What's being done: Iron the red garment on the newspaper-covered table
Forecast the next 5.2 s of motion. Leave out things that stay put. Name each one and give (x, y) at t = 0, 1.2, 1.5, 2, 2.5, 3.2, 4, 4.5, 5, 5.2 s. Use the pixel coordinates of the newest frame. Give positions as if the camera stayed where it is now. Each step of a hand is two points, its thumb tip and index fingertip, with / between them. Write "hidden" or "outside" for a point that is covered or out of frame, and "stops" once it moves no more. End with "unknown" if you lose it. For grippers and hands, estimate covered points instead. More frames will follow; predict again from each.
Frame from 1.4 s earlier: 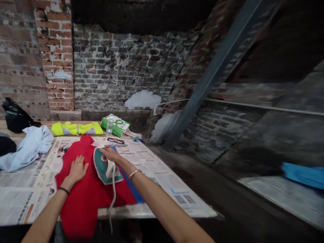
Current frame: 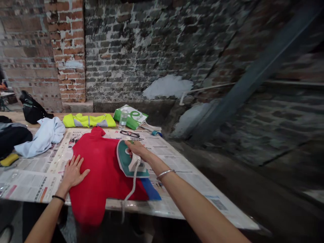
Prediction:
teal and white steam iron: (131, 159) (134, 165) (134, 156) (131, 170) (111, 175) (133, 162) (130, 175) (99, 165) (130, 174) (143, 163)
left hand: (87, 169)/(82, 159) (86, 168)/(82, 158) (86, 168)/(82, 158) (84, 165)/(82, 158) (73, 157)/(77, 153) (79, 164)/(79, 159) (76, 159)/(77, 154) (69, 156)/(68, 151) (71, 156)/(71, 151) (73, 156)/(71, 151)
right hand: (125, 142)/(126, 149) (126, 147)/(130, 154) (128, 139)/(130, 145) (120, 160)/(128, 160) (110, 172)/(107, 169) (129, 157)/(128, 154) (127, 167)/(125, 164) (98, 160)/(96, 158) (132, 168)/(127, 166) (143, 156)/(140, 153)

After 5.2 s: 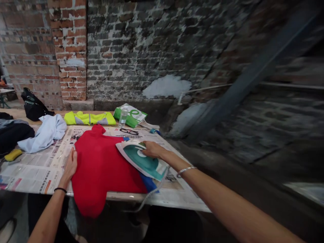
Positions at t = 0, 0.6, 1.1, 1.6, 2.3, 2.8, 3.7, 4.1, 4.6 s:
teal and white steam iron: (142, 159) (134, 150) (132, 166) (99, 170) (131, 148) (130, 164) (145, 158) (135, 171) (99, 170)
left hand: (75, 152)/(73, 148) (76, 151)/(76, 147) (75, 151)/(76, 148) (66, 149)/(72, 147) (80, 158)/(78, 151) (79, 159)/(79, 154) (82, 158)/(82, 155) (76, 153)/(79, 152) (70, 149)/(75, 149)
right hand: (142, 152)/(139, 149) (138, 146)/(135, 143) (133, 160)/(129, 156) (101, 165)/(96, 160) (133, 143)/(131, 138) (128, 155)/(126, 152) (144, 152)/(143, 150) (134, 163)/(129, 160) (98, 165)/(95, 159)

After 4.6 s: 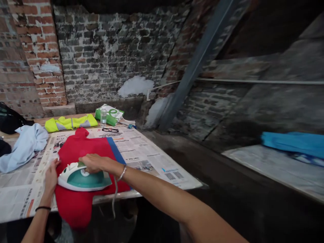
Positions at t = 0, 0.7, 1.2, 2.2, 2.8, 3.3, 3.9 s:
teal and white steam iron: (85, 178) (118, 147) (123, 170) (117, 163) (115, 153) (105, 174) (84, 164)
left hand: (54, 161)/(60, 159) (66, 168)/(67, 166) (65, 164)/(66, 164) (66, 167)/(64, 163) (65, 167)/(65, 164) (61, 167)/(64, 165) (60, 165)/(58, 161)
right hand: (84, 173)/(81, 167) (120, 142)/(119, 140) (123, 163)/(118, 158) (115, 155)/(113, 151) (115, 147)/(113, 146) (102, 166)/(101, 163) (85, 160)/(83, 157)

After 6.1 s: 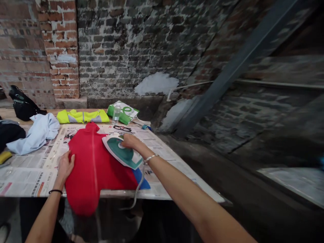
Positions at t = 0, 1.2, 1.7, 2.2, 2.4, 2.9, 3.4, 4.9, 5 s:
teal and white steam iron: (122, 151) (96, 152) (103, 165) (120, 166) (101, 170) (108, 167) (123, 142) (111, 171) (121, 171)
left hand: (73, 155)/(71, 152) (67, 153)/(68, 150) (64, 151)/(65, 148) (62, 150)/(68, 149) (56, 149)/(64, 146) (71, 154)/(67, 147) (72, 157)/(70, 151) unknown
right hand: (123, 145)/(122, 141) (98, 149)/(96, 145) (108, 159)/(103, 158) (126, 159)/(118, 157) (105, 160)/(99, 157) (109, 159)/(106, 153) (124, 136)/(124, 131) (113, 164)/(108, 159) (124, 163)/(119, 158)

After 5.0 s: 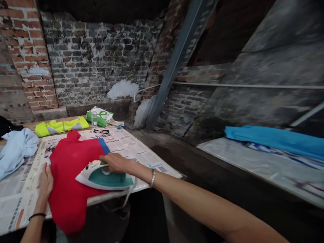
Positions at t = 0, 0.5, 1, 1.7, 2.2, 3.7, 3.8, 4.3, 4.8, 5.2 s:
teal and white steam iron: (104, 176) (112, 146) (120, 160) (110, 155) (97, 174) (108, 161) (106, 157) (105, 149) (116, 164) (102, 153)
left hand: (47, 167)/(46, 163) (50, 166)/(52, 164) (51, 168)/(53, 166) (50, 168)/(54, 167) (43, 171)/(50, 167) (59, 173)/(57, 169) (58, 173)/(57, 169) (56, 173)/(57, 170) (56, 174)/(58, 170) (58, 173)/(55, 169)
right hand: (106, 168)/(101, 164) (114, 139)/(113, 135) (118, 153)/(116, 148) (109, 150)/(107, 146) (96, 165)/(92, 164) (109, 152)/(107, 149) (107, 148)/(105, 146) (105, 142)/(104, 139) (114, 156)/(114, 153) (102, 147)/(101, 143)

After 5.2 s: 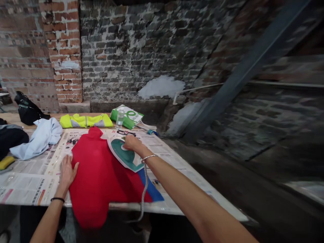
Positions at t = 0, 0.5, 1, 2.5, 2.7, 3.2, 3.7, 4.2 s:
teal and white steam iron: (125, 154) (126, 167) (126, 154) (128, 177) (116, 173) (97, 161) (136, 174) (110, 177)
right hand: (126, 147)/(126, 142) (115, 156)/(123, 160) (119, 142)/(124, 146) (118, 166)/(124, 167) (108, 163)/(112, 163) (94, 154)/(96, 157) (136, 168)/(131, 163) (112, 173)/(109, 168)

